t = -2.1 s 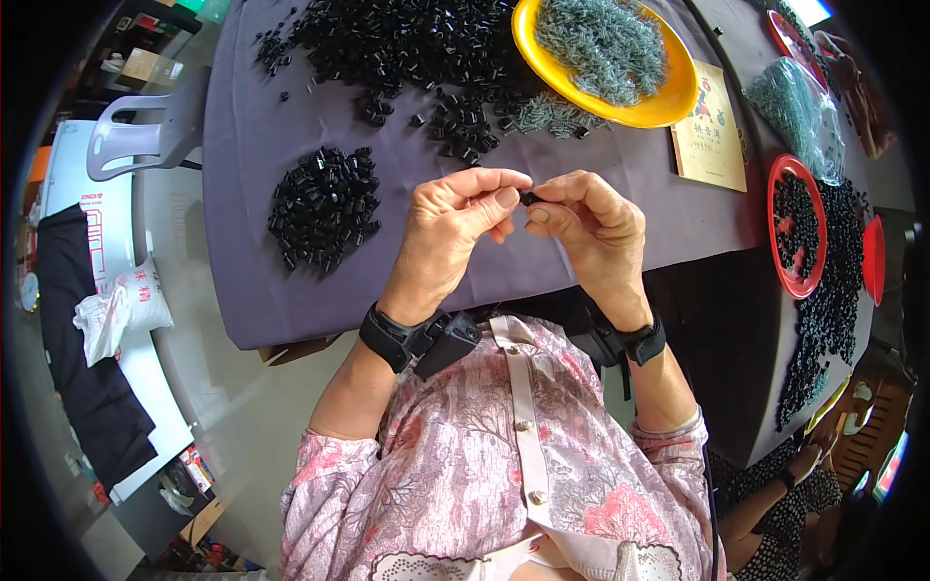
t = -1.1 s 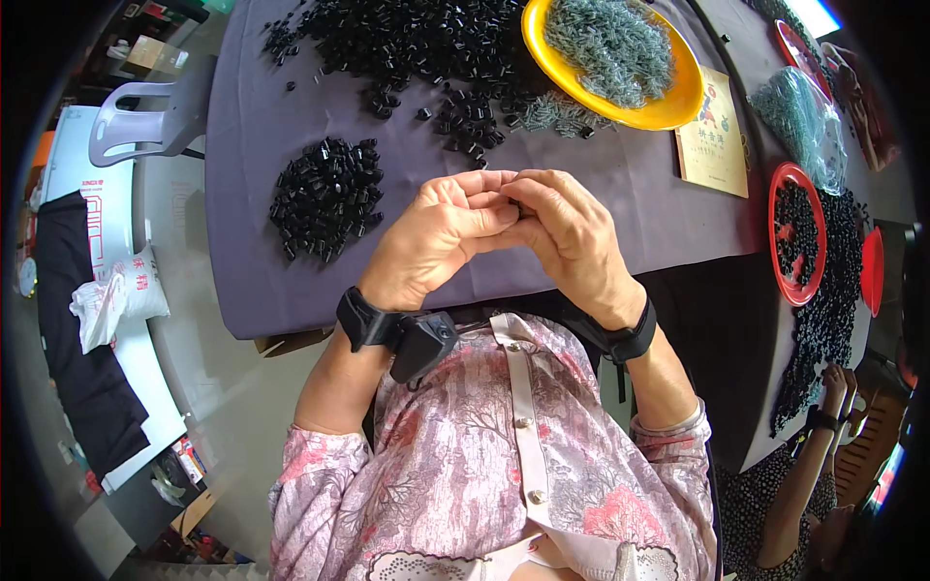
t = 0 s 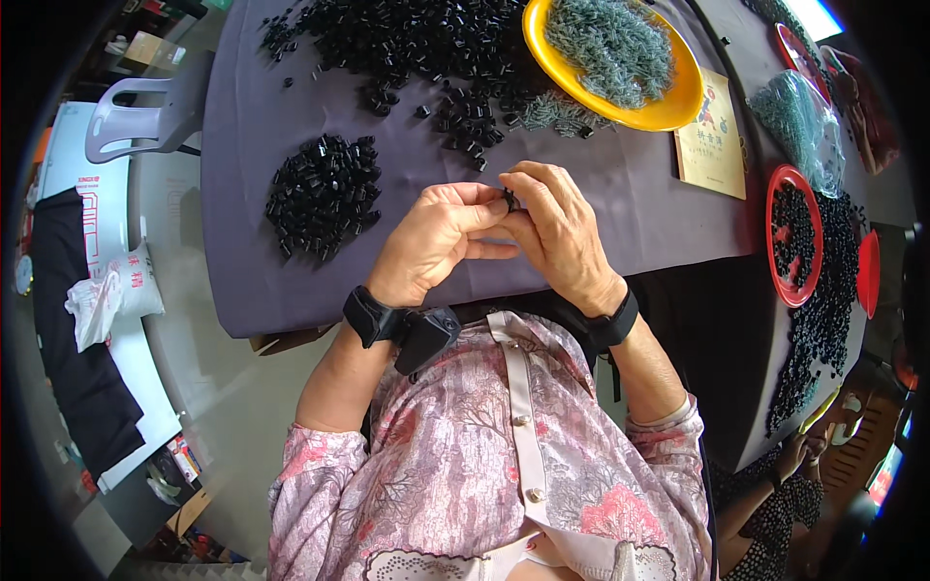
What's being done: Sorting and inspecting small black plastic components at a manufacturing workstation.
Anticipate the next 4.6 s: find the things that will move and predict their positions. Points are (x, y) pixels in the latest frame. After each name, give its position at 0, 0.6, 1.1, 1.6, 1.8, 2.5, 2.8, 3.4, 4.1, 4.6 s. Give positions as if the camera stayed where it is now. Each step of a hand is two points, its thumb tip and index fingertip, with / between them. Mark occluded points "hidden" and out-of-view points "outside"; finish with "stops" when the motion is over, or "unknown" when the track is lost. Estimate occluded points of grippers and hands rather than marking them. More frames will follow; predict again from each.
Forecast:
left hand: (498, 196)/(519, 199) (493, 180)/(514, 182) (466, 194)/(474, 201) (343, 191)/(330, 182) (358, 180)/(346, 171) (435, 81)/(436, 68) (430, 92)/(433, 81) (446, 123)/(460, 106) (410, 99)/(412, 91) (421, 100)/(425, 79)
right hand: (506, 214)/(509, 177) (500, 199)/(501, 169) (486, 226)/(482, 186) (516, 166)/(508, 144) (540, 146)/(534, 131) (568, 168)/(567, 159) (559, 146)/(550, 133) (547, 134)/(543, 128) (580, 197)/(577, 192) (576, 195)/(575, 189)

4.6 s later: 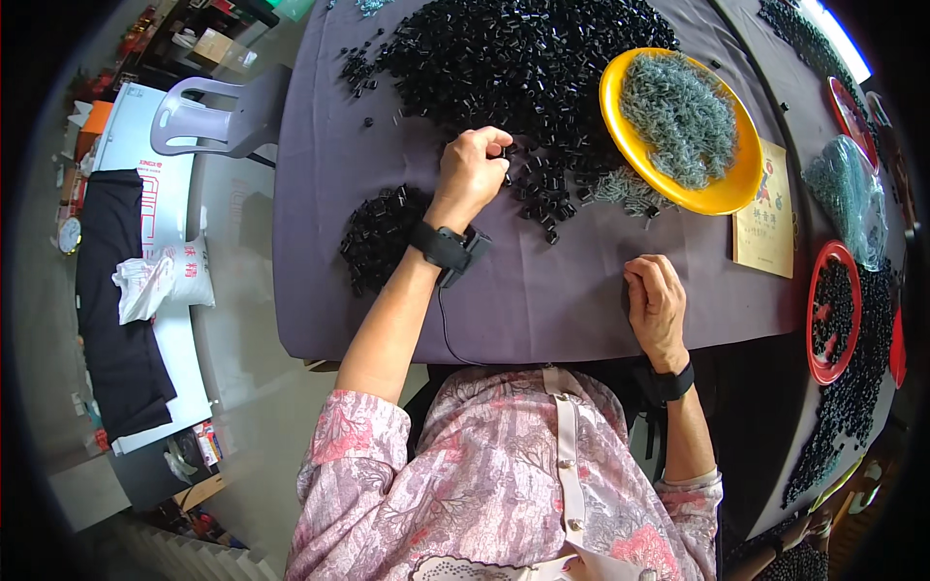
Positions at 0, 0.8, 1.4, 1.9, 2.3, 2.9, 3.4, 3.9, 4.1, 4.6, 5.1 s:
small black plastic piece: hidden hidden (574, 245) (594, 269) (594, 274) (576, 278) (566, 273) (563, 273) (570, 273) (587, 270) (618, 266)
small translucent grey pin: hidden hidden hidden (605, 275) (602, 279) (580, 281) (574, 275) (571, 274) (579, 273) (597, 267) (629, 264)
small black plastic piece: hidden hidden hidden hidden hidden hidden hidden hidden hidden (665, 233) (657, 268)
left hand: (499, 160)/(503, 139) (510, 159)/(514, 155) (568, 234)/(580, 234) (583, 258)/(593, 252) (586, 267)/(591, 257) (571, 276)/(573, 268) (556, 267)/(563, 258) (552, 268)/(561, 259) (558, 271)/(568, 261) (578, 268)/(585, 258) (608, 264)/(614, 249)
right hand: (636, 272)/(636, 267) (634, 273)/(635, 267) (619, 278)/(617, 269) (612, 287)/(612, 279) (606, 286)/(614, 277) (589, 282)/(594, 274) (613, 269)/(615, 252) (662, 222)/(657, 210) (662, 223)/(658, 214) (668, 240)/(663, 220) (662, 276)/(658, 254)

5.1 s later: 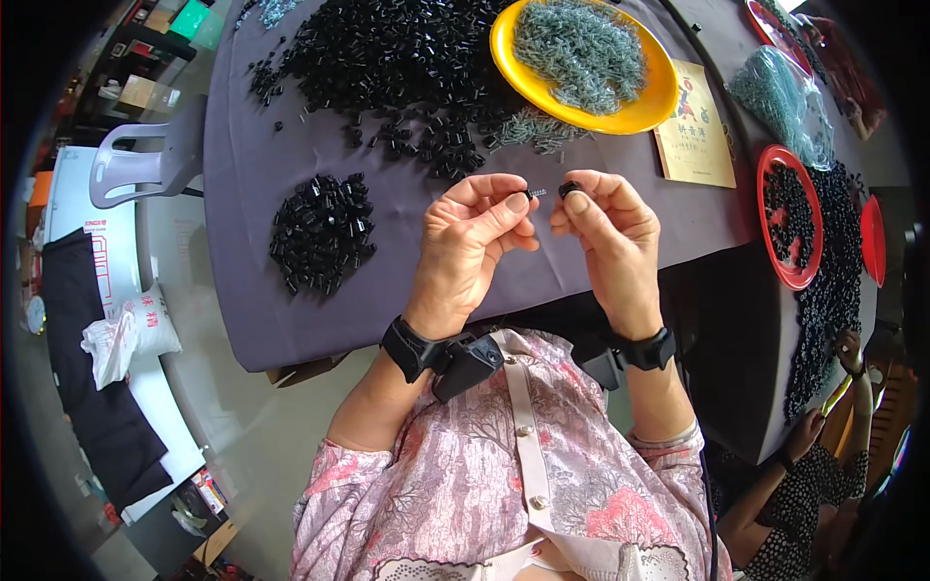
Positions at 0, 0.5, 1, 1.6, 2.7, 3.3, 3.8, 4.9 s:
small black plastic piece: (527, 196) (528, 197) (529, 198) (537, 204) (536, 214) (525, 225) hidden hidden
small black plastic piece: (570, 189) (558, 195) (572, 192) (555, 207) (544, 215) (531, 229) hidden hidden
left hand: (516, 196)/(520, 181) (518, 200)/(522, 183) (520, 199)/(525, 182) (528, 206)/(532, 187) (528, 212)/(534, 196) (515, 223)/(517, 188) (491, 210)/(498, 188) (350, 294)/(281, 275)
right hand: (576, 195)/(568, 176) (559, 205)/(557, 185) (573, 202)/(565, 180) (556, 217)/(553, 197) (542, 225)/(540, 207) (523, 244)/(520, 205) (499, 230)/(496, 205) (393, 263)/(348, 183)

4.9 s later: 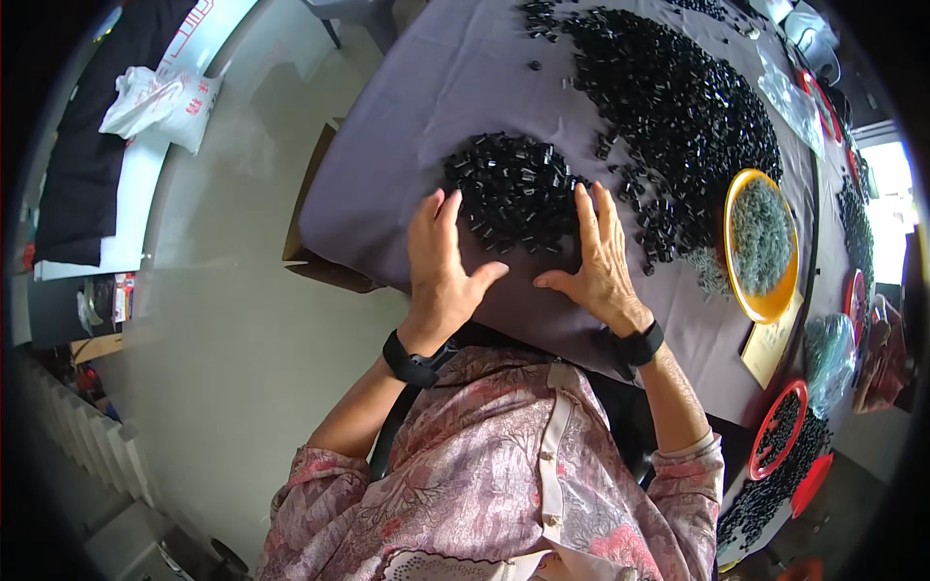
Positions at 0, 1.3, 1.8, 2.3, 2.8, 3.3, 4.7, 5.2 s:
small pile of black plastic clips: (513, 192) (442, 165) (412, 157) (380, 159) (352, 165) (305, 222) stops
left hand: (499, 264)/(463, 195) (472, 226)/(410, 152) (446, 216)/(372, 155) (421, 201)/(345, 165) (383, 195)/(314, 171) (350, 187)/(301, 172) (316, 181)/(291, 162) (318, 187)/(299, 168)
right hand: (550, 268)/(587, 183) (463, 209)/(454, 125) (440, 202)/(416, 122) (411, 202)/(380, 127) (375, 197)/(341, 131) (338, 183)/(309, 137) (350, 132)/(356, 103) (334, 141)/(321, 113)

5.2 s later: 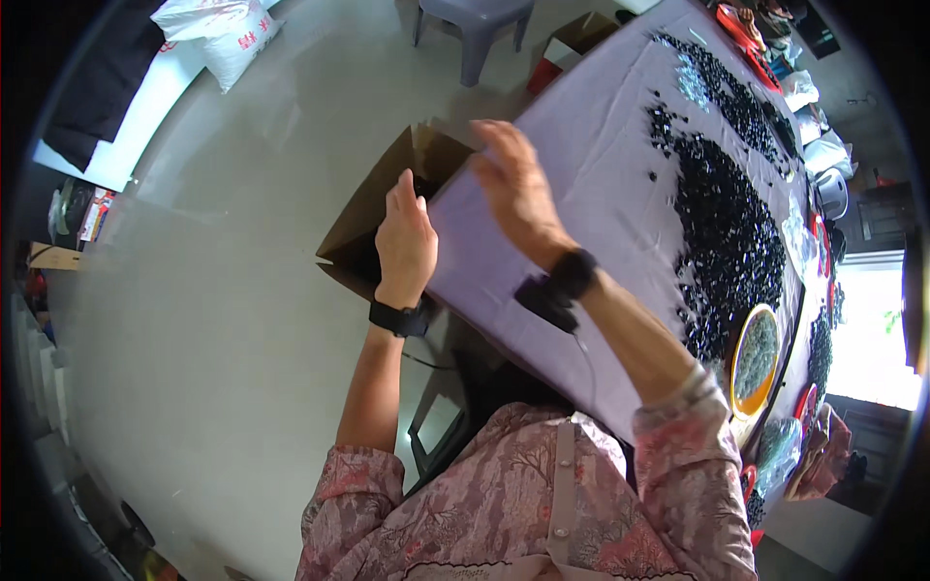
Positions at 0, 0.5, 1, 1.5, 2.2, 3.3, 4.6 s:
large heap of black plastic pieces: (727, 240) (727, 240) (727, 240) (727, 240) (727, 240) (727, 255) (698, 245)
left hand: (422, 201)/(407, 170) (423, 218)/(409, 191) (417, 238)/(397, 211) (416, 240)/(388, 216) (429, 233)/(428, 204) (703, 212)/(706, 199) (657, 101)/(651, 91)
right hand: (480, 166)/(480, 131) (588, 320)/(627, 280) (481, 207)/(491, 169) (388, 161)/(392, 130) (581, 317)/(574, 304) (682, 401)/(684, 394) (675, 411)/(677, 402)

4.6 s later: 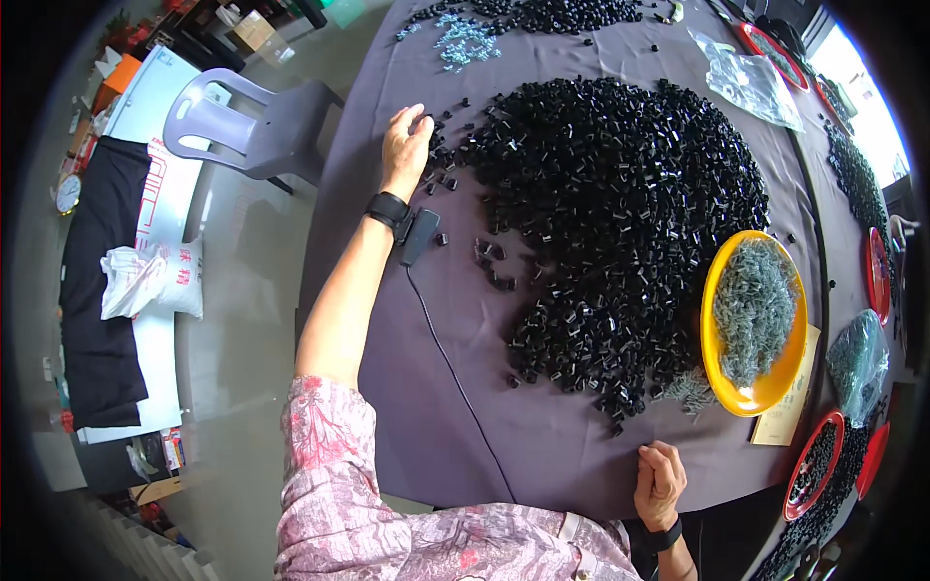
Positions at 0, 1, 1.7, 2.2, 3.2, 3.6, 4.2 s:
large heap of black plastic pieces: (610, 218) (621, 235) (632, 275) (635, 291) (622, 359) stops
left hand: (428, 119)/(423, 109) (511, 258)/(520, 244) (544, 345)/(555, 320) (508, 367)/(513, 330) (482, 399)/(484, 382) (486, 409)/(491, 396) (546, 449)/(554, 440)
right hand: (651, 458)/(646, 452) (635, 458)/(636, 453) (625, 443)/(628, 436) (532, 384)/(539, 341) (566, 475)/(559, 454) (592, 475)/(588, 460) (619, 431)/(621, 425)

